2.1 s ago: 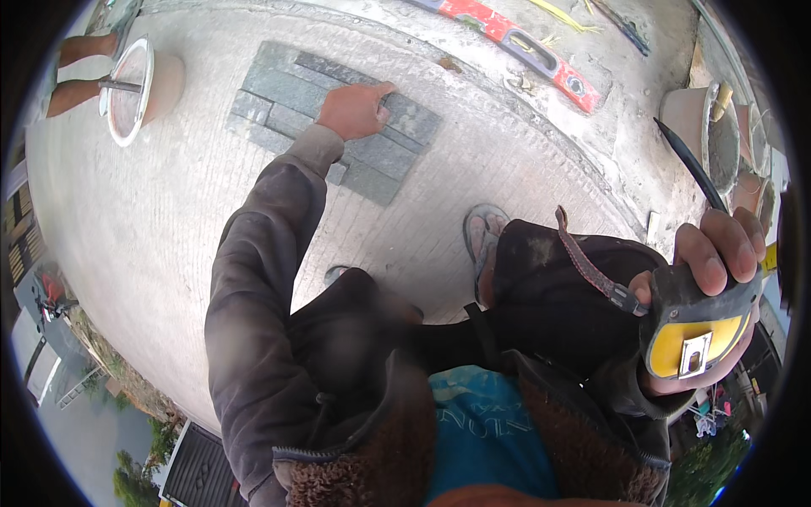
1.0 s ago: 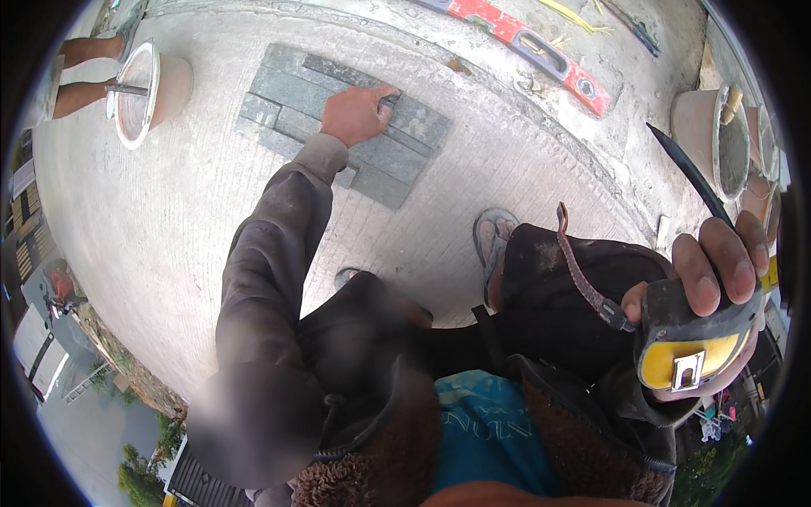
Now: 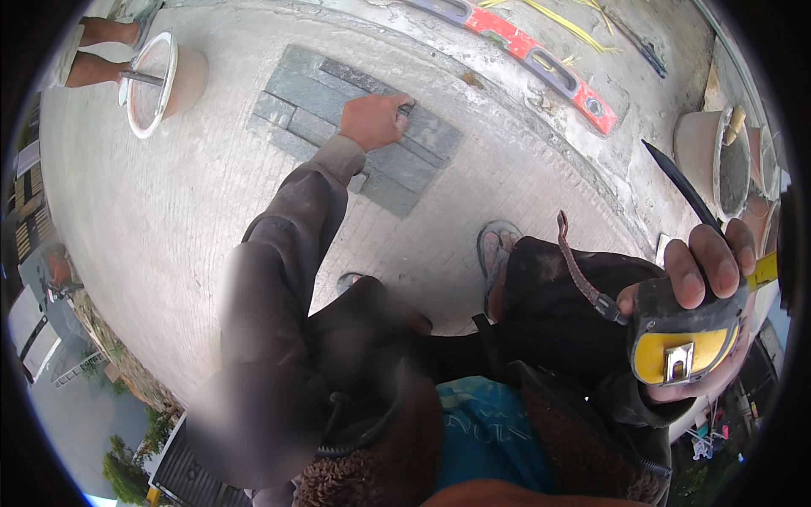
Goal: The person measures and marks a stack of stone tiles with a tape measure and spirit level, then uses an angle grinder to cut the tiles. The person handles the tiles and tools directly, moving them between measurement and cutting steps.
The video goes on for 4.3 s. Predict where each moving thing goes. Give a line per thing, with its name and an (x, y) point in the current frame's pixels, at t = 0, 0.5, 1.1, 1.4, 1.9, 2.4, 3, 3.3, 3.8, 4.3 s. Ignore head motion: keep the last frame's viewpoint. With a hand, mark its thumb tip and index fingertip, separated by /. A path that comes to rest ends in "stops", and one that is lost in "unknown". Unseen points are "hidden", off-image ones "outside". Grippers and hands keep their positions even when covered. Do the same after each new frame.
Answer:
yellow and black tape measure: (684, 330) (682, 331) (680, 331) (681, 328) (680, 328) (672, 318) (615, 378) (622, 380) (649, 366) (654, 362)
black marker with white end: (686, 188) (686, 192) (683, 188) (682, 186) (683, 188) (670, 174) (623, 191) (633, 200) (664, 195) (671, 190)
left hand: (399, 118)/(410, 103) (387, 109)/(395, 95) (401, 113)/(410, 100) (401, 117)/(409, 103) (377, 103)/(383, 91) (369, 106)/(374, 86) (340, 139)/(346, 115) (373, 152)/(384, 121) (414, 172)/(436, 142) (392, 146)/(404, 120)
right hand: (754, 271)/(742, 264) (749, 278)/(740, 265) (745, 279)/(743, 264) (745, 279)/(741, 262) (749, 271)/(740, 262) (743, 275)/(735, 246) (734, 337)/(719, 328) (732, 345)/(724, 337) (739, 348)/(736, 295) (744, 342)/(740, 288)

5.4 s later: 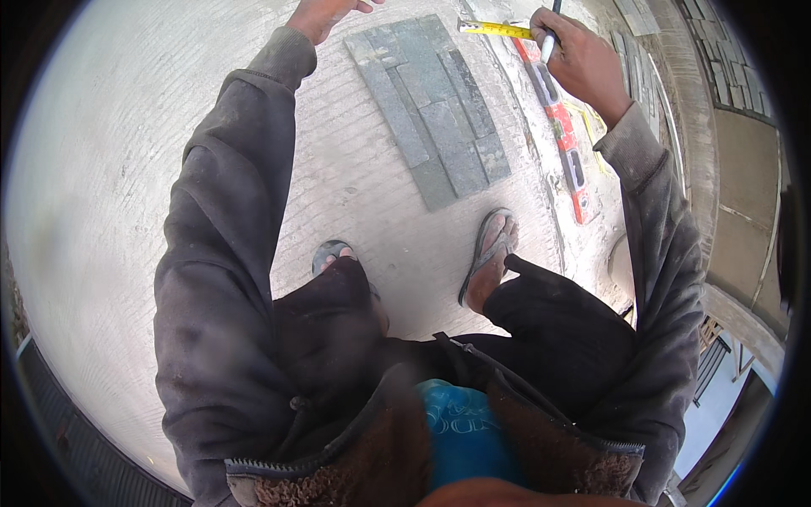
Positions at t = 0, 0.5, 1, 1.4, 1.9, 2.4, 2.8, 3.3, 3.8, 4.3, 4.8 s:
black marker with white end: (553, 25) (428, 19) (419, 36) (444, 31) hidden hidden hidden hidden hidden hidden hidden
left hand: outside (347, 24)/(360, 24) (342, 39)/(353, 42) (339, 53)/(338, 53) stops
right hand: (539, 33)/(539, 29) (436, 12)/outside (424, 19)/(414, 6) (442, 19)/(433, 6) (457, 26)/(448, 13) (450, 32)/(442, 20) (444, 38)/(436, 26) (441, 42)/(433, 31) stops

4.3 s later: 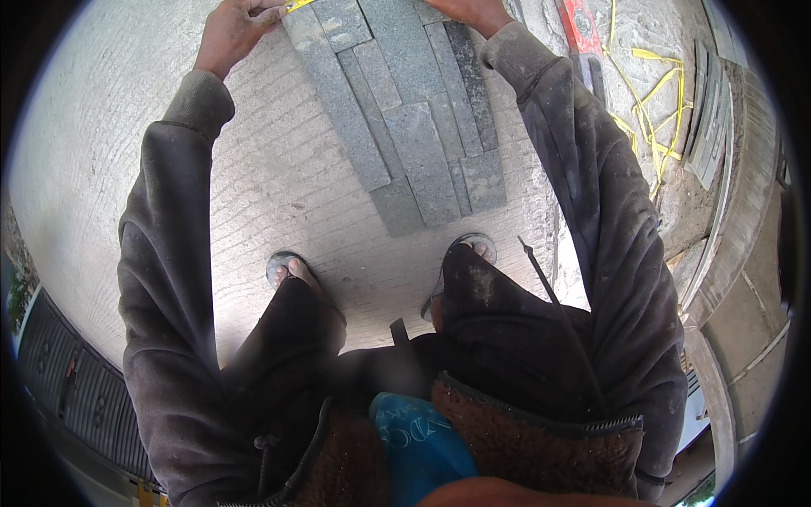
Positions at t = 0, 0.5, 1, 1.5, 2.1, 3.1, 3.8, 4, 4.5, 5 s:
yellow and black tape measure: hidden hidden hidden hidden (539, 200) (517, 186) (517, 182) (518, 184) (511, 191) (511, 205)
black marker with white end: hidden hidden hidden outside (545, 186) (520, 176) (519, 173) (519, 175) (514, 183) (529, 197)
left hand: (278, 11)/(277, 5) (277, 11)/(276, 5) (278, 12)/(278, 6) (285, 14)/(278, 11) (382, 223)/(374, 216) (378, 217)/(373, 210) stops
right hand: outside outside outside outside (536, 190)/(536, 175) (511, 181)/(507, 172) (503, 178)/(506, 161) (503, 179)/(505, 162) (504, 184)/(498, 175) (518, 189)/(509, 174)

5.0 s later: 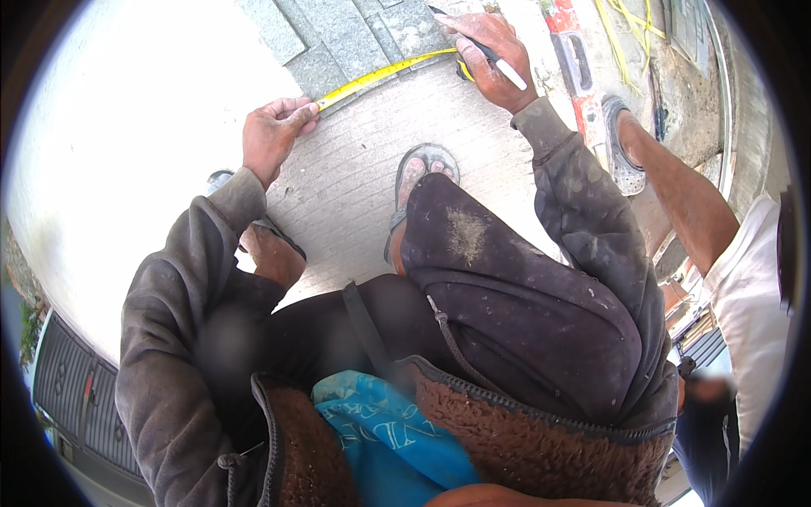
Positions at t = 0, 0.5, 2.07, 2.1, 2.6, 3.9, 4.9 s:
yellow and black tape measure: (466, 66) (492, 50) (495, 59) (495, 59) (495, 55) (472, 68) (553, 196)
black marker with white end: (482, 48) (472, 79) (448, 83) (448, 83) (448, 80) (482, 65) (585, 104)
red spirit level: (561, 15) (561, 15) (561, 15) (561, 15) (561, 15) (561, 15) (550, 0)
left hand: (312, 109)/(311, 105) (312, 108)/(311, 105) (312, 111)/(310, 107) (311, 112)/(310, 108) (312, 109)/(310, 105) (311, 110)/(307, 108) (313, 23)/(310, 17)
right hand: (465, 41)/(447, 25) (434, 81)/(433, 67) (425, 88)/(422, 70) (425, 88)/(422, 70) (424, 86)/(423, 70) (468, 87)/(464, 46) (559, 96)/(591, 87)

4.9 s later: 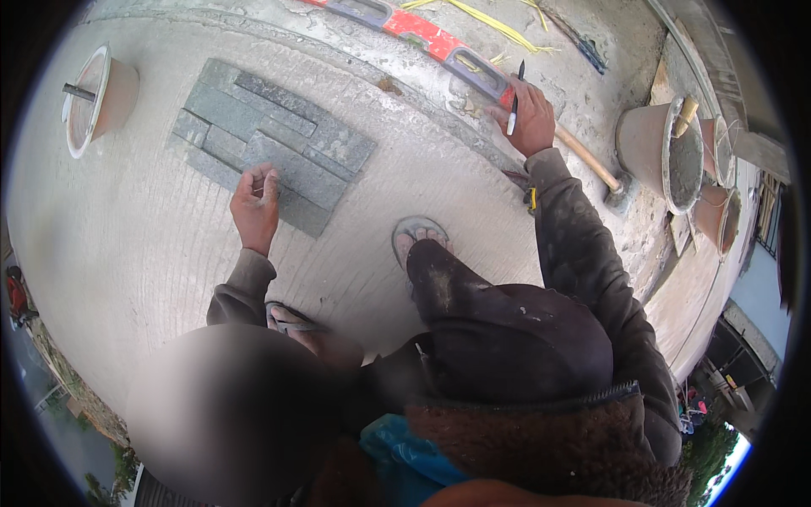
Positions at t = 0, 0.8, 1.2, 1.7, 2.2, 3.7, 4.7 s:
black marker with white end: (516, 98) (372, 196) (364, 196) (364, 196) (361, 194) (379, 209) (381, 212)
red spirit level: (424, 34) (257, 150) (260, 147) (262, 149) (263, 148) (269, 151) (258, 150)
left hand: (273, 173)/(270, 167) (251, 115)/(198, 131) (248, 114)/(200, 126) (245, 118)/(197, 129) (243, 117)/(195, 129) (237, 114)/(199, 121) (236, 120)/(195, 134)
right hand: (492, 107)/(511, 79) (356, 219)/(358, 185) (349, 218)/(351, 182) (349, 218)/(351, 182) (345, 218)/(348, 183) (358, 233)/(368, 198) (360, 236)/(368, 199)

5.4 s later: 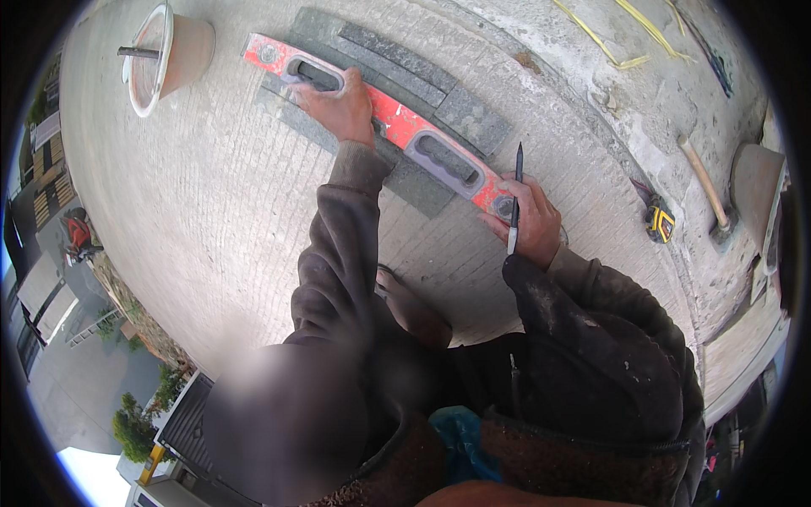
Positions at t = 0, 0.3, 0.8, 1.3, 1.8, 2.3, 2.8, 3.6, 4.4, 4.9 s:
black marker with white end: (517, 199) (518, 199) (518, 199) (515, 196) (513, 197) (514, 199) (514, 200) (356, 18) (388, 58) (409, 88)
left hand: (347, 73)/(314, 76) (348, 73)/(314, 78) (358, 68)/(305, 75) (373, 120)/(296, 79) (374, 121)/(292, 77) (377, 122)/(293, 78) (376, 123)/(293, 78) (389, 127)/(295, 80) (390, 127)/(295, 80) (380, 124)/(298, 78)
right hand: (489, 219)/(505, 184) (489, 218)/(506, 183) (488, 220)/(507, 185) (485, 219)/(504, 184) (485, 217)/(502, 185) (485, 218)/(503, 186) (487, 217)/(503, 188) (348, 35)/(337, 19) (313, 42)/(306, 30) (400, 93)/(384, 77)

